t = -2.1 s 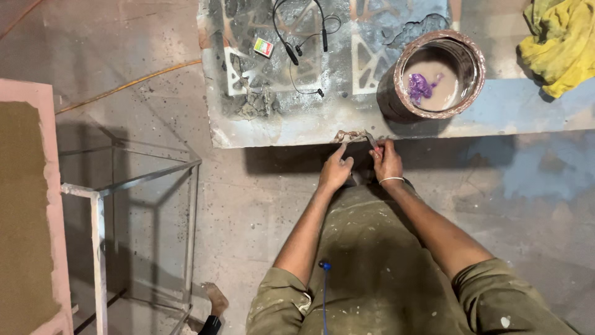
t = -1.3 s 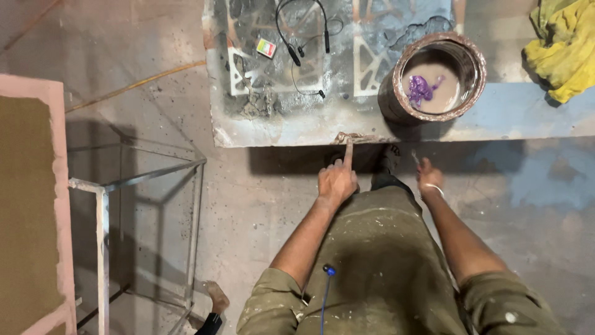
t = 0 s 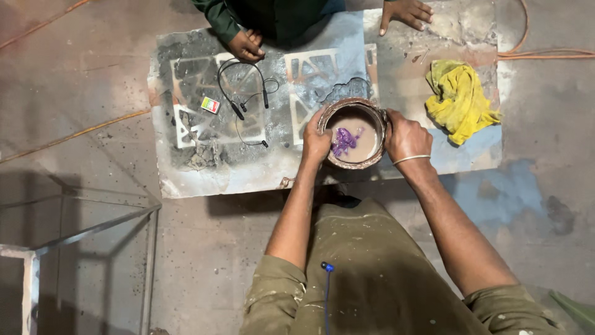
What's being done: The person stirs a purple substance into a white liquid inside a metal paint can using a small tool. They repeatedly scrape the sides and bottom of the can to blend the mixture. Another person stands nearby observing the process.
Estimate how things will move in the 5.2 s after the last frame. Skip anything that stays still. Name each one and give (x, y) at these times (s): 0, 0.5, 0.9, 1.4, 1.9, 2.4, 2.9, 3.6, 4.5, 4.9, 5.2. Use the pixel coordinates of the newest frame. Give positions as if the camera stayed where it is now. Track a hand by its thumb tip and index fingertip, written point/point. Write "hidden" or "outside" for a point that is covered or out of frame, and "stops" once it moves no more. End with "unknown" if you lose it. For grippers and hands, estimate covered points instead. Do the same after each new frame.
open metal paint can: (353, 134) (352, 130) (344, 124) (328, 111) (331, 112) (331, 123) (321, 114) (346, 117) (335, 120) stops
small red-handled blade tool: (387, 119) (376, 103) (373, 103) (352, 85) (344, 78) (345, 78) (345, 73) (362, 81) (331, 90) (366, 84) (366, 86)
left hand: (329, 132)/(324, 105) (330, 135)/(327, 105) (321, 134)/(314, 107) (311, 124)/(298, 96) (310, 125)/(296, 97) (314, 127)/(303, 100) (310, 100)/(293, 88) (327, 104)/(321, 89) (314, 110)/(313, 89) (314, 106)/(310, 89) (325, 92)/(310, 76)
right hand: (388, 123)/(388, 111) (381, 111)/(377, 101) (378, 108)/(375, 97) (355, 90)/(351, 79) (350, 86)/(346, 74) (348, 94)/(343, 71) (339, 71)/(347, 66) (358, 84)/(365, 81) (334, 97)/(338, 87) (366, 87)/(374, 82) (367, 89)/(374, 83)

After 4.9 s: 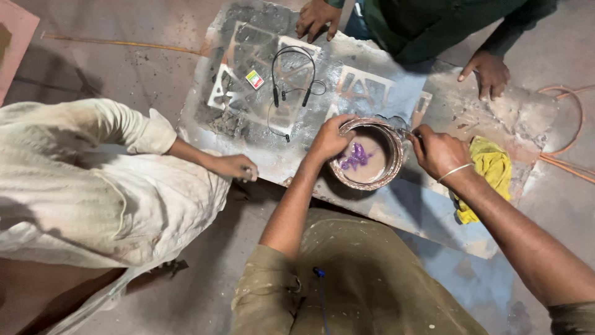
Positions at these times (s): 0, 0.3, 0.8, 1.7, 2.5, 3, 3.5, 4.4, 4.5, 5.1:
small red-handled blade tool: (412, 136) (411, 138) (409, 141) (401, 139) (400, 144) (395, 147) (397, 149) (389, 154) (389, 154) (393, 142)
left hand: (353, 133)/(355, 115) (370, 125)/(363, 105) (377, 122)/(378, 119) (378, 118)/(382, 116) (374, 119)/(379, 117) (379, 114)/(383, 112) (376, 120)/(375, 118) (377, 119)/(378, 119) (377, 119)/(378, 119) (379, 108)/(380, 113)
right hand: (411, 140)/(420, 137) (411, 141)/(419, 139) (408, 143)/(413, 141) (404, 142)/(410, 141) (402, 149)/(407, 146) (397, 152)/(401, 149) (397, 154)/(403, 151) (388, 160)/(395, 156) (388, 160)/(396, 156) (395, 146)/(399, 150)

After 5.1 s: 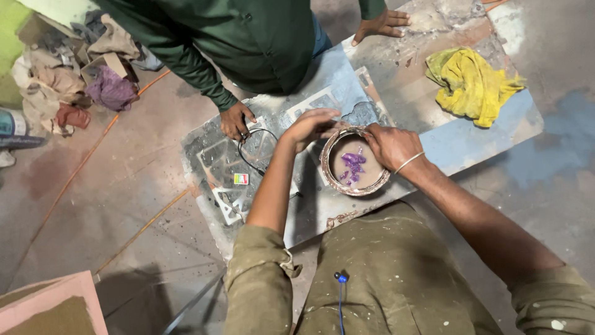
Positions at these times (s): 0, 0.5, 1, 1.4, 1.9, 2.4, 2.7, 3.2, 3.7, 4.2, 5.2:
small red-handled blade tool: (364, 134) (358, 128) (349, 130) (347, 134) (348, 130) (339, 130) (336, 133) (331, 130) (338, 130) (327, 129) (318, 147)
left hand: (335, 117)/(340, 117) (336, 161)/(331, 133) (338, 164)/(336, 137) (338, 161)/(343, 133) (331, 153)/(308, 136) (336, 174)/(320, 151) (336, 173)/(322, 148) (330, 165)/(325, 138) (337, 152)/(327, 128) (334, 171)/(311, 150) (340, 163)/(329, 138)
right hand: (367, 136)/(375, 135) (361, 131)/(366, 125) (353, 135)/(353, 124) (349, 141)/(346, 131) (348, 135)/(348, 124) (338, 134)/(339, 124) (336, 137)/(336, 128) (333, 136)/(332, 127) (340, 136)/(338, 126) (328, 135)/(327, 126) (325, 152)/(322, 144)

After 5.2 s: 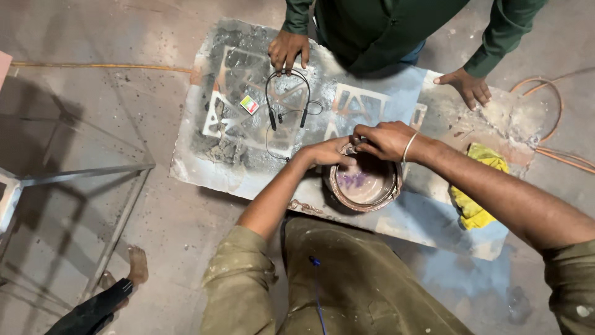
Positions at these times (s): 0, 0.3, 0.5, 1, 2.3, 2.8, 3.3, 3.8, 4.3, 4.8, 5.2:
open metal paint can: (365, 175) (362, 172) (358, 170) (359, 173) (353, 175) (355, 176) (351, 173) (351, 180) (355, 179) (349, 177) (351, 178)
small red-handled blade tool: (357, 140) (362, 135) (353, 133) (340, 145) (333, 146) (336, 147) (332, 146) (333, 146) (332, 151) (330, 149) (324, 152)
left hand: (355, 165)/(360, 138) (339, 166)/(326, 145) (339, 180)/(323, 146) (338, 172)/(337, 139) (332, 174)/(331, 137) (325, 157)/(317, 135) (337, 184)/(316, 151) (334, 177)/(334, 146) (337, 178)/(338, 146) (335, 184)/(314, 156) (328, 188)/(318, 153)
right hand: (360, 149)/(360, 140) (360, 142)/(362, 134) (353, 140)/(357, 134) (343, 153)/(343, 144) (337, 156)/(337, 142) (338, 158)/(340, 148) (335, 157)/(338, 145) (335, 156)/(339, 143) (336, 161)/(339, 149) (332, 159)/(337, 148) (327, 162)/(330, 150)

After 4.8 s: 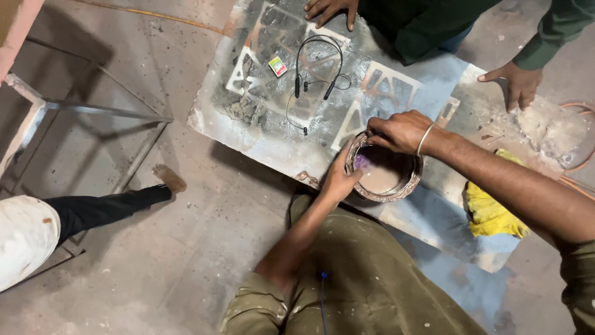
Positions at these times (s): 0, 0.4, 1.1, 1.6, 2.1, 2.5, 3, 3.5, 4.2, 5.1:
open metal paint can: (383, 165) (383, 167) (383, 171) (388, 172) (390, 178) (392, 177) (401, 179) (399, 184) (390, 186) (395, 186)
small red-handled blade tool: (370, 132) (364, 134) (375, 145) (366, 145) (378, 147) (417, 125) (434, 160) (416, 173) (409, 170) (414, 176)
left hand: (367, 169)/(349, 137) (358, 173)/(352, 136) (363, 172)/(356, 135) (362, 153)/(356, 137) (367, 149)/(360, 140) (364, 143)/(358, 137) (374, 151)/(364, 132) (361, 144)/(361, 142) (363, 141)/(360, 142) (369, 145)/(368, 144)
right hand: (371, 142)/(377, 132) (366, 145)/(371, 133) (376, 150)/(380, 149) (379, 149)/(383, 137) (397, 141)/(385, 133) (435, 131)/(435, 120) (431, 165)/(430, 155) (417, 180)/(416, 171) (409, 176)/(409, 166) (410, 181)/(415, 173)

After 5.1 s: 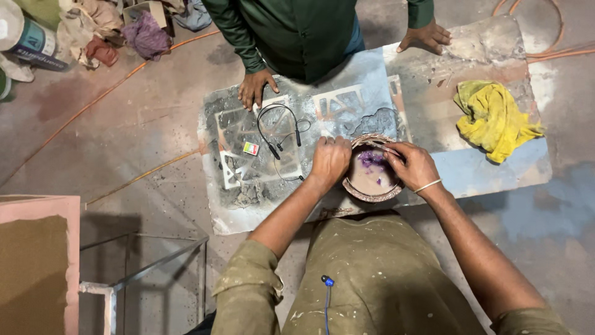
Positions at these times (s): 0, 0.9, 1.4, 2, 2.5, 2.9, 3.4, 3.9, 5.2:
left hand: (343, 150)/(342, 150) (316, 146)/(322, 149) (302, 167)/(313, 167) (338, 172)/(331, 176) (338, 167)/(333, 172) (327, 167)/(327, 168) (345, 154)/(334, 161) (330, 152)/(329, 157) (339, 151)/(338, 154)

